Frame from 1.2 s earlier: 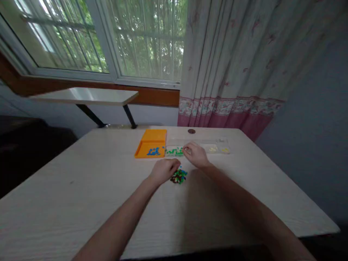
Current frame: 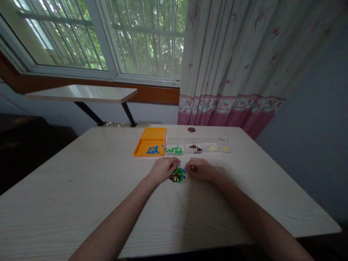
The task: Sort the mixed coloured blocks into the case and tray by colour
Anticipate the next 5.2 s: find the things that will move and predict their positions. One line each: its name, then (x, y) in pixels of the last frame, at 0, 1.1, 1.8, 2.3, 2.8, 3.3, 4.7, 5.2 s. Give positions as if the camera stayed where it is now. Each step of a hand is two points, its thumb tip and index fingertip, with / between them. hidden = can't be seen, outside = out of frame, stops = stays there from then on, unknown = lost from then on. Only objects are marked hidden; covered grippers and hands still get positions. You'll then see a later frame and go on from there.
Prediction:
small green block: (185, 170) (183, 160) (179, 155) (178, 154) (169, 150) (168, 150) hidden hidden
small green block: hidden hidden hidden hidden hidden hidden (185, 173) (185, 163)
left hand: (177, 164)/(179, 164) (183, 162)/(183, 163) (179, 156)/(177, 156) (178, 155)/(177, 156) (168, 151)/(168, 151) (167, 151)/(168, 151) (178, 160)/(179, 160) (183, 166)/(183, 165)
right hand: (188, 170)/(186, 170) (187, 162)/(184, 161) (189, 161)/(186, 160) (188, 163)/(185, 162) (188, 173)/(184, 173) (188, 174)/(185, 175) (190, 175)/(186, 174) (188, 164)/(187, 163)

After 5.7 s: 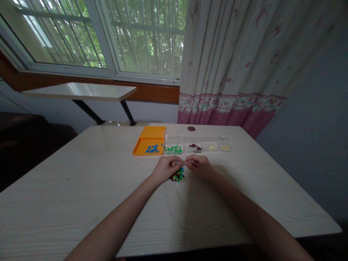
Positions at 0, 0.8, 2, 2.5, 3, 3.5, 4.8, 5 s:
small green block: (184, 162) (175, 151) hidden hidden hidden hidden hidden hidden
small blue block: hidden (184, 168) (186, 161) (185, 159) (185, 159) (172, 147) hidden hidden
left hand: (182, 164)/(182, 164) (174, 153)/(174, 152) (174, 155)/(175, 155) (183, 162)/(183, 160) (181, 161)/(182, 159) (171, 149)/(170, 147) (164, 152)/(166, 151) (180, 162)/(181, 160)

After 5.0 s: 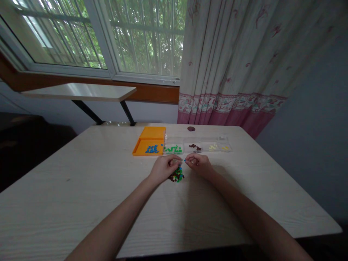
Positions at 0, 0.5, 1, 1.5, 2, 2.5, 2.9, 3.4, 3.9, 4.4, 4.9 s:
small blue block: (184, 161) (184, 162) (176, 153) (176, 152) (153, 145) hidden hidden hidden hidden hidden hidden
small green block: hidden hidden hidden hidden hidden (182, 167) (183, 159) (183, 159) (175, 151) (173, 150) (167, 145)
left hand: (179, 163)/(181, 161) (181, 164)/(182, 163) (175, 155)/(175, 153) (175, 155)/(175, 153) (153, 145)/(152, 145) (167, 151)/(167, 151) (181, 163)/(179, 160) (180, 162)/(181, 158) (175, 154)/(174, 152) (172, 154)/(172, 150) (166, 147)/(164, 146)
right hand: (187, 162)/(186, 160) (186, 165)/(185, 163) (185, 170)/(183, 169) (185, 173)/(182, 171) (184, 174)/(180, 173) (184, 169)/(184, 169) (184, 158)/(185, 160) (184, 160)/(185, 162) (183, 162)/(184, 164) (184, 165)/(184, 167) (187, 171)/(185, 170)

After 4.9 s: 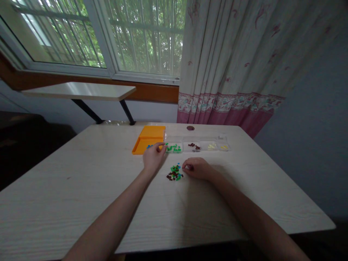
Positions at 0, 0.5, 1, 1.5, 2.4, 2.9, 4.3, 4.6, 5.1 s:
small green block: (183, 169) (183, 159) (182, 160) (182, 159) (175, 152) (166, 148) hidden hidden hidden
small blue block: hidden hidden hidden hidden (179, 165) (179, 166) (181, 157) (175, 150) (174, 150)
left hand: (166, 146)/(163, 145) (182, 162)/(182, 161) (183, 161)/(182, 163) (182, 161)/(182, 162) (176, 155)/(176, 154) (166, 150)/(166, 150) (180, 161)/(180, 158) (173, 153)/(173, 150) (173, 153)/(172, 150)
right hand: (185, 170)/(184, 169) (185, 162)/(184, 160) (184, 162)/(183, 162) (185, 162)/(183, 160) (186, 163)/(184, 163) (182, 169)/(181, 166) (185, 160)/(182, 157) (183, 165)/(179, 162) (183, 166)/(181, 165)

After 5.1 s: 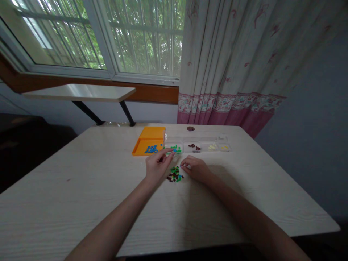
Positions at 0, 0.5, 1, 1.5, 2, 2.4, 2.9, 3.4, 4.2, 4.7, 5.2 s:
small blue block: (175, 151) (158, 145) hidden hidden hidden hidden hidden hidden hidden hidden hidden
small blue block: hidden (182, 163) (183, 159) (182, 159) (182, 160) (170, 149) (171, 150) (169, 147) hidden hidden hidden
small dark brown block: hidden hidden hidden hidden hidden hidden hidden (181, 167) (184, 156) (183, 158) (184, 156)
left hand: (173, 154)/(172, 151) (158, 145)/(157, 144) (166, 153)/(167, 152) (180, 163)/(181, 161) (180, 163)/(180, 162) (169, 151)/(169, 150) (170, 152)/(170, 151) (167, 149)/(167, 148) (170, 154)/(170, 153) (180, 161)/(181, 160) (179, 160)/(179, 159)
right hand: (183, 167)/(182, 166) (184, 164)/(183, 164) (185, 159)/(184, 160) (184, 160)/(183, 163) (183, 160)/(183, 161) (183, 167)/(178, 166) (183, 169)/(180, 168) (184, 169)/(181, 168) (185, 156)/(185, 158) (184, 159)/(183, 161) (185, 158)/(184, 157)

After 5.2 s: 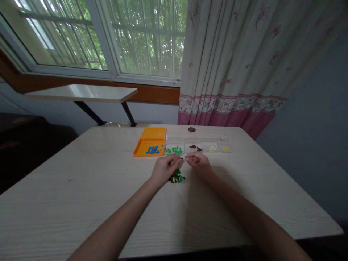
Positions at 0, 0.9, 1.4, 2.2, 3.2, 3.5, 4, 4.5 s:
small dark brown block: (185, 157) (204, 144) (202, 145) (200, 147) hidden hidden hidden hidden
small green block: hidden hidden hidden (175, 168) (182, 162) (185, 160) (204, 144) (193, 145)
left hand: (180, 161)/(181, 160) (171, 162)/(172, 162) (171, 167)/(173, 168) (171, 168)/(174, 169) (180, 164)/(180, 165) (179, 162)/(179, 163) (175, 164)/(176, 165) (175, 164)/(175, 166)
right hand: (186, 159)/(186, 158) (206, 147)/(205, 145) (204, 147)/(203, 146) (201, 149)/(200, 149) (184, 165)/(182, 163) (188, 160)/(187, 159) (206, 146)/(203, 146) (195, 148)/(193, 147)

